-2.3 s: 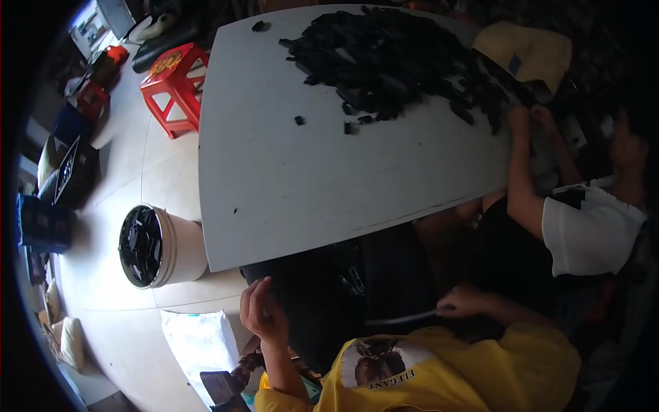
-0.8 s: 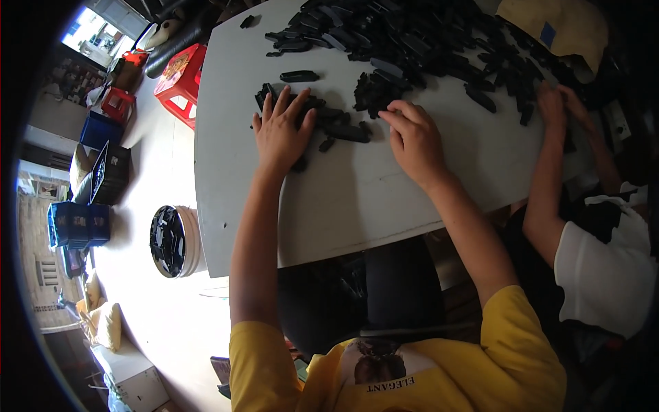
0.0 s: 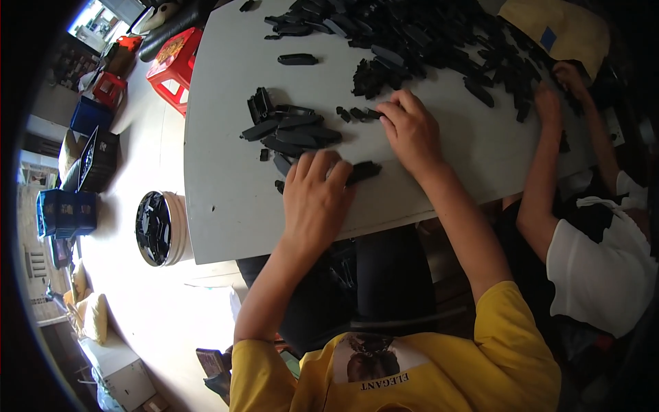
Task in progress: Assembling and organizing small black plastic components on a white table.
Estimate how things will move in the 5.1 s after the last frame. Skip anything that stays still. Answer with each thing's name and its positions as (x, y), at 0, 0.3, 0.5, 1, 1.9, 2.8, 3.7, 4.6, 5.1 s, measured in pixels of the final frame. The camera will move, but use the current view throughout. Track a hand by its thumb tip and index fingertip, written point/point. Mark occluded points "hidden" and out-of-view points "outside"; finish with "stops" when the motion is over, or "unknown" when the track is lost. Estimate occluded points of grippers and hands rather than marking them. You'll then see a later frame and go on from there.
long black plastic shell: (355, 173) (335, 209) (333, 207) (324, 214) (304, 224) stops
long black plastic shell: (285, 167) (285, 167) (285, 167) (285, 167) (285, 167) (294, 187) (296, 198) (321, 217) (321, 217)
long black plastic shell: (283, 147) (283, 147) (283, 147) (283, 147) (283, 147) (283, 147) (283, 147) (278, 181) (289, 184)
small black plastic clip: (373, 113) (367, 120) (376, 119) (349, 205) hidden hidden hidden hidden hidden
small black plastic clip: hidden (317, 165) (317, 165) (317, 165) (317, 165) (317, 165) hidden (339, 167) (301, 177)
small black plastic clip: (280, 186) (280, 186) (280, 186) (280, 186) (280, 186) (356, 174) (296, 184) hidden hidden
left hand: (349, 186)/(345, 171) (333, 222)/(327, 209) (333, 220)/(326, 202) (337, 223)/(333, 205) (312, 238)/(306, 222) (285, 192)/(291, 172) (303, 203)/(296, 173) (270, 185)/(268, 173) (292, 195)/(288, 175)
right hand: (384, 119)/(381, 109) (379, 122)/(379, 112) (381, 127)/(382, 114) (364, 212)/(354, 201) (320, 216)/(318, 198) (365, 174)/(358, 166) (320, 186)/(317, 182) (349, 167)/(342, 160) (314, 178)/(308, 174)

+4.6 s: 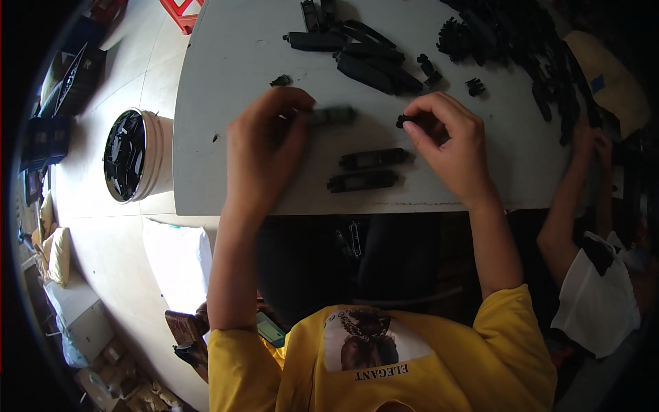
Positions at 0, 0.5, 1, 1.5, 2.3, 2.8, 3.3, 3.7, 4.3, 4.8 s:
long black plastic shell: (321, 116) (337, 125) (346, 134) (338, 134) (360, 153) stops
long black plastic shell: (367, 72) (367, 72) (367, 72) (367, 72) (350, 100) (344, 109) (345, 110) (361, 117) (368, 126) (368, 126)
small black plastic clip: (405, 122) (361, 120) hidden hidden hidden hidden hidden hidden hidden hidden
small black plastic clip: hidden hidden hidden (431, 76) (411, 97) (370, 92) hidden hidden hidden hidden
left hand: (304, 119)/(307, 102) (329, 138)/(333, 112) (335, 147)/(339, 122) (330, 140)/(339, 120) (348, 110)/(360, 74) (352, 120)/(366, 74) (351, 124)/(360, 73) (349, 118)/(360, 98) (381, 76)/(387, 65) (368, 65)/(372, 57)
right hand: (409, 125)/(407, 115) (367, 126)/(367, 120) (377, 129)/(379, 124) (368, 122)/(369, 121) (412, 109)/(412, 95) (376, 115)/(371, 104) (371, 104)/(364, 98) (384, 103)/(382, 99) (394, 94)/(409, 82) (425, 105)/(436, 99)

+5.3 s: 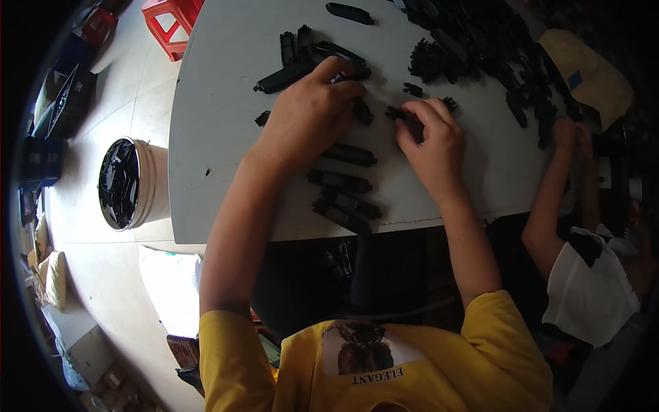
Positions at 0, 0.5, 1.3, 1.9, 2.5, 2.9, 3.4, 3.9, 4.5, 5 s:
long black plastic shell: (358, 108) (356, 96) (353, 115) (353, 122) (370, 145) stops
long black plastic shell: hidden hidden (342, 71) (342, 71) (332, 82) (360, 98) (358, 99) (357, 99) (366, 109) (373, 126)
long black plastic shell: hidden hidden (339, 51) (339, 51) (339, 51) (339, 51) (339, 51) (339, 51) (339, 51) (356, 76)
small black plastic clip: (413, 90) (413, 90) hidden hidden (413, 88) (407, 102) (374, 99) (373, 98) hidden hidden
small black plastic clip: (395, 113) (394, 114) (379, 117) (367, 121) hidden hidden hidden hidden hidden hidden
left hand: (345, 108)/(362, 90) (360, 103)/(359, 80) (353, 124)/(355, 106) (350, 127)/(355, 113) (341, 91)/(337, 70) (356, 104)/(366, 75) (361, 109)/(371, 70) (360, 109)/(369, 68) (350, 81)/(356, 54) (348, 85)/(355, 59)
right hand: (402, 121)/(406, 106) (402, 120)/(404, 108) (385, 122)/(388, 112) (375, 118)/(372, 114) (414, 90)/(412, 81) (402, 112)/(404, 97) (379, 105)/(376, 94) (378, 102)/(378, 92) (380, 99)/(383, 96) (457, 104)/(455, 98)

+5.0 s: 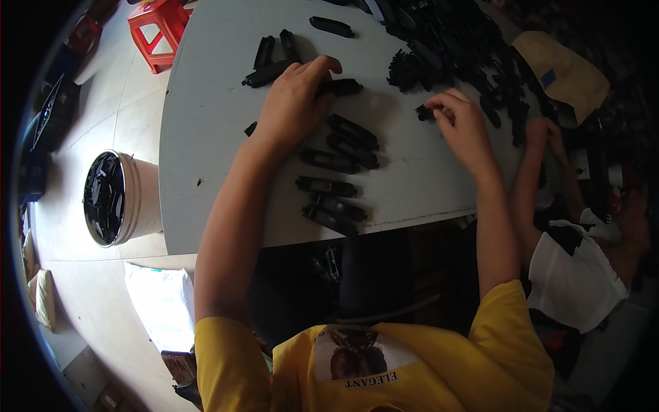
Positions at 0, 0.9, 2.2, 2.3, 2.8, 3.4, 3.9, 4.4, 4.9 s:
long black plastic shell: (338, 88) (346, 106) (353, 116) stops
long black plastic shell: (269, 73) (269, 73) (273, 70) (277, 74) (304, 90) (342, 90) (342, 94) (349, 97) (359, 107)
small black plastic clip: (424, 112) (363, 100) hidden hidden hidden hidden hidden hidden hidden
small black plastic clip: hidden hidden hidden (419, 101) (403, 107) (373, 88) (355, 89) hidden hidden
left hand: (328, 96)/(336, 71) (334, 111)/(350, 75) (278, 79)/(279, 61) (267, 78)/(271, 69) (292, 85)/(301, 75) (322, 93)/(335, 66) (328, 97)/(340, 68) (318, 84)/(326, 60) (278, 63)/(267, 50)
right hand: (432, 110)/(430, 104) (370, 99)/(373, 97) (376, 97)/(384, 98) (416, 79)/(423, 88) (407, 107)/(401, 93) (377, 87)/(377, 84) (363, 86)/(360, 81) (365, 83)/(360, 81) (415, 78)/(414, 77)

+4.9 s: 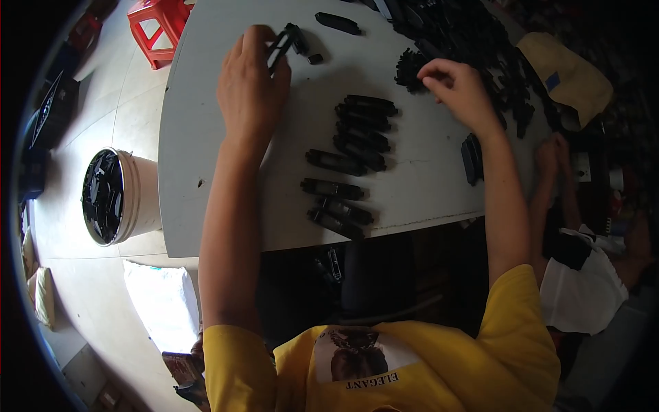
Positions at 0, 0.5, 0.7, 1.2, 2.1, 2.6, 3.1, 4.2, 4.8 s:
long black plastic shell: (279, 49) (352, 82) (354, 83) (354, 87) (353, 92) (360, 93) (369, 99) stops
long black plastic shell: (298, 39) (298, 39) (298, 39) (298, 39) (298, 39) (298, 39) (336, 32) (360, 73) (367, 77)
small black plastic clip: hidden (421, 95) (419, 105) (423, 110) (365, 86) hidden hidden hidden hidden
small black plastic clip: hidden hidden hidden hidden hidden hidden (404, 84) (375, 71) (371, 68)
left hand: (284, 59)/(273, 45) (337, 92)/(344, 71) (336, 92)/(344, 73) (333, 90)/(346, 71) (336, 92)/(351, 64) (306, 73)/(322, 53) (328, 36)/(329, 28) (351, 75)/(358, 63) (352, 76)/(362, 64)
right hand: (423, 78)/(422, 76) (422, 101)/(422, 91) (433, 95)/(423, 85) (431, 113)/(419, 102) (371, 87)/(373, 80) (369, 87)/(370, 83) (419, 80)/(411, 74) (381, 75)/(370, 63) (374, 70)/(380, 67)

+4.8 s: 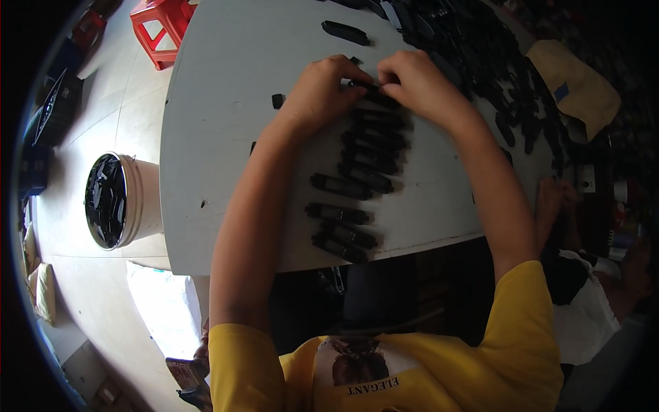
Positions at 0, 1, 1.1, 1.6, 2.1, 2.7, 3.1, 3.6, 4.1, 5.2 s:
long black plastic shell: (340, 248) (340, 248) (340, 248) (340, 248) (340, 248) (340, 248) (314, 237) (283, 224) (261, 206) (253, 195)
long black plastic shell: (350, 235) (350, 235) (350, 235) (350, 235) (350, 235) (350, 235) (327, 228) (299, 219) (277, 206) (271, 199)
long black plastic shell: (338, 214) (338, 214) (338, 214) (338, 214) (338, 214) (338, 214) (323, 210) (307, 205) (292, 201) (287, 195)
long black plastic shell: (342, 186) (342, 186) (342, 186) (342, 186) (342, 186) (342, 186) (331, 188) (318, 190) (306, 192) (302, 188)
long black plastic shell: (366, 177) (366, 177) (366, 177) (366, 177) (366, 177) (366, 177) (351, 184) (334, 191) (324, 193) (318, 192)
long black plastic shell: (370, 161) (370, 161) (370, 161) (370, 161) (370, 161) (370, 161) (360, 169) (349, 179) (337, 186) (332, 184)
long black plastic shell: (372, 144) (372, 144) (372, 144) (372, 144) (372, 144) (372, 144) (372, 144) (361, 172) (348, 173) (346, 171)
long black plastic shell: (378, 135) (378, 135) (378, 135) (378, 135) (378, 135) (378, 135) (378, 135) (376, 166) (361, 173) (360, 168)
long black plastic shell: (377, 119) (377, 119) (377, 119) (377, 119) (377, 119) (377, 119) (377, 119) (388, 163) (373, 168) (373, 159)
long black plastic shell: (375, 94) (375, 102) (375, 102) (375, 102) (375, 102) (375, 102) (375, 102) (393, 153) (382, 157) (385, 154)
long black plastic shell: (346, 32) (380, 58) (372, 72) (372, 83) (370, 84) (367, 84) (371, 86) (402, 152) (392, 151) (400, 150)
small black plastic clip: hidden hidden hidden (406, 85) (381, 79) (370, 72) hidden hidden hidden hidden
left hand: (359, 91)/(369, 79) (353, 68)/(354, 41) (356, 77)/(361, 52) (351, 85)/(359, 69) (352, 87)/(362, 73) (350, 88)/(358, 74) (389, 223)/(374, 160) (320, 229)/(338, 171) (304, 222)/(322, 164) (419, 246)/(415, 187)
right hand: (382, 85)/(387, 82) (392, 67)/(384, 49) (394, 70)/(385, 55) (409, 88)/(415, 86) (385, 82)/(386, 76) (375, 78)/(381, 74) (377, 85)/(384, 80) (398, 155)/(407, 155) (359, 211)/(358, 139) (361, 62)/(364, 54)

